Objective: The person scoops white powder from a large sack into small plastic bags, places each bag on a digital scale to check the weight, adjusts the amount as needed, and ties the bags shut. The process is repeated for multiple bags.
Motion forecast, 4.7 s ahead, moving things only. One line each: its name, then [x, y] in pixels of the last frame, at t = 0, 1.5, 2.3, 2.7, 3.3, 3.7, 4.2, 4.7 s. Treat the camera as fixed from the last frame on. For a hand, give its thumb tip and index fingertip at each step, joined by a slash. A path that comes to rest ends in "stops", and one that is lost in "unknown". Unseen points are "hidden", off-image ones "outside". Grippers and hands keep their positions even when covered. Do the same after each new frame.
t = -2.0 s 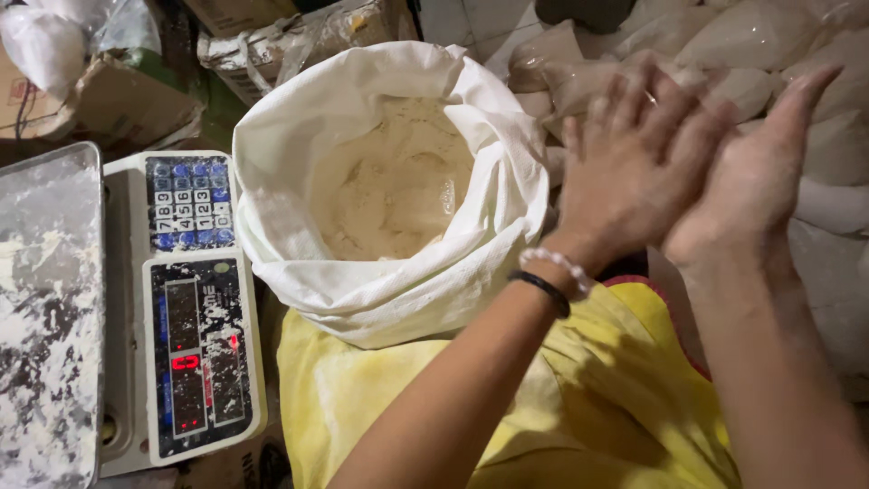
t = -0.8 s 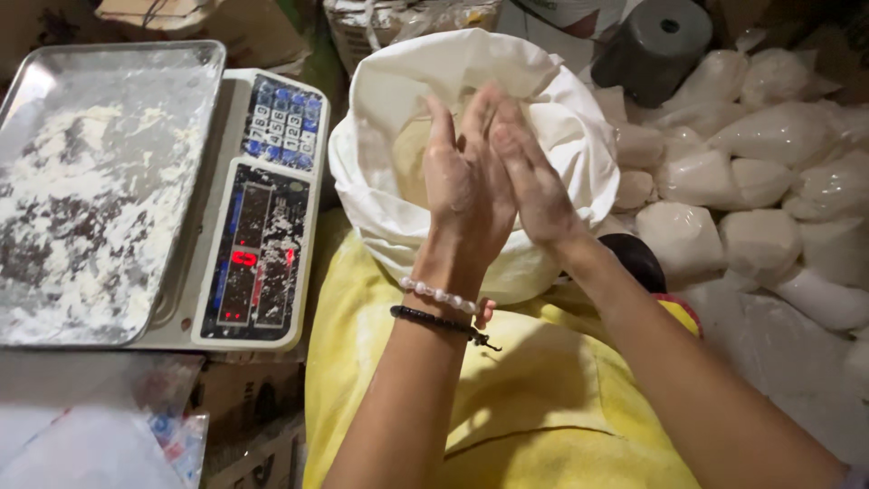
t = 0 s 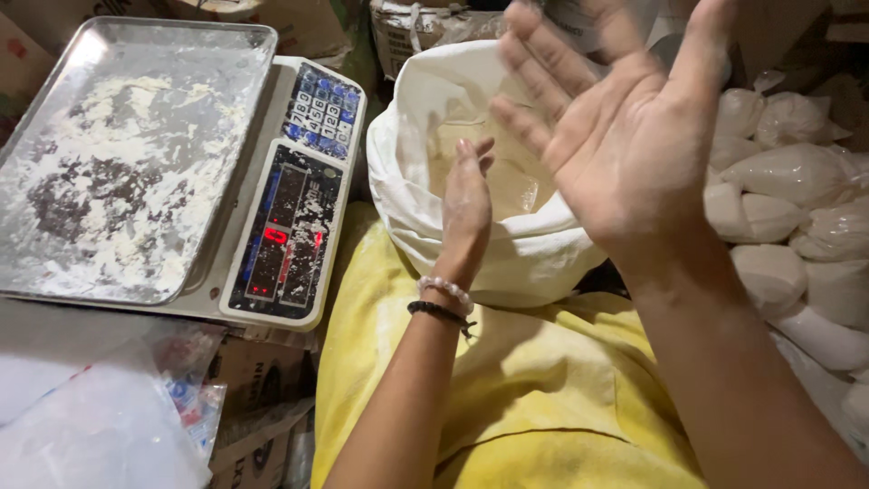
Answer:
left hand: [463, 138]/[490, 130] [516, 217]/[493, 236] [510, 234]/[496, 223] [445, 215]/[438, 196] [320, 276]/[321, 247] [188, 360]/[192, 331] [135, 443]/[114, 417] [148, 450]/[100, 430]
right hand: [740, 21]/[578, 3] [567, 147]/[544, 160] [529, 168]/[509, 179] [472, 180]/[451, 178] [327, 270]/[307, 239] [206, 357]/[183, 321] [166, 439]/[149, 406] [163, 442]/[158, 411]

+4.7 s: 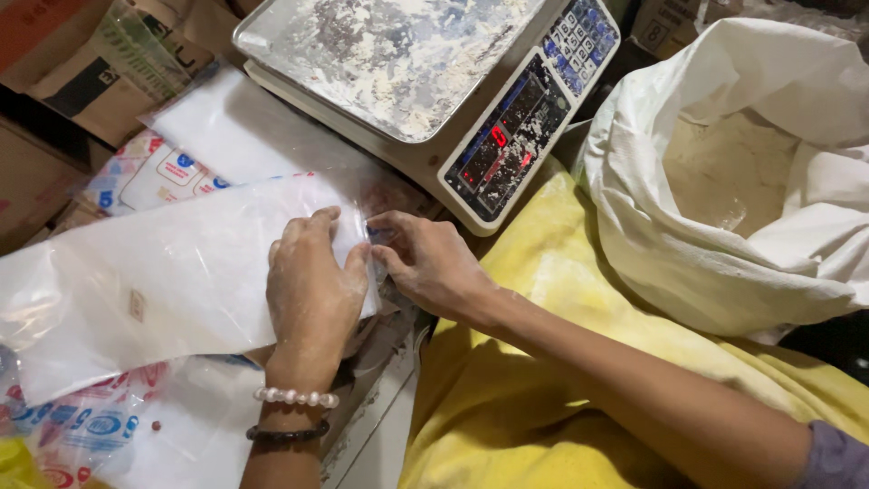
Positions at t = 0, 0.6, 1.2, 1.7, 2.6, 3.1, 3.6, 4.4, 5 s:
small clear plastic bag: hidden hidden hidden hidden [230, 265] [281, 245] [393, 157] [547, 115] [643, 117]
left hand: [362, 249]/[333, 212] [367, 265]/[330, 230] [338, 251]/[330, 253] [326, 245]/[319, 242] [343, 244]/[311, 222] [362, 229]/[351, 214] [423, 195]/[415, 188] [553, 170]/[546, 161] [621, 185]/[615, 174]
right hand: [376, 248]/[373, 222] [370, 236]/[371, 222] [360, 230]/[367, 223] [316, 205]/[334, 239] [327, 188]/[360, 226] [371, 121]/[390, 178] [510, 34]/[488, 83] outside/[709, 20] outside/[847, 41]

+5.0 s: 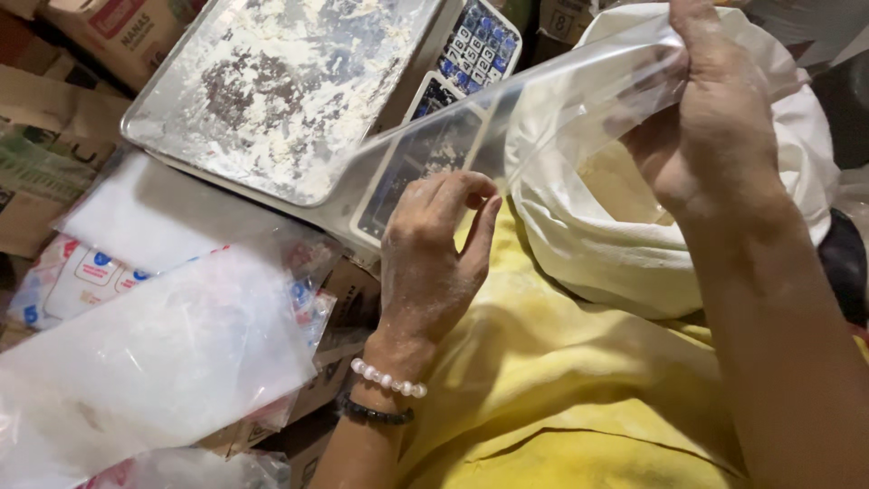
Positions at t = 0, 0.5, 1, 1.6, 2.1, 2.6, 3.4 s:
small clear plastic bag: [513, 125] [580, 94] [653, 117] [695, 171] [706, 182] [676, 172] [622, 132]
left hand: [496, 201]/[488, 193] [530, 208]/[526, 197] [513, 176]/[526, 201] [515, 185]/[516, 184] [504, 178]/[519, 201] [479, 163]/[489, 179] [582, 106]/[557, 126]
right hand: outside/[667, 22] outside/[745, 33] [853, 11]/[797, 29] outside outside outside/[857, 133] [722, 134]/[725, 88]

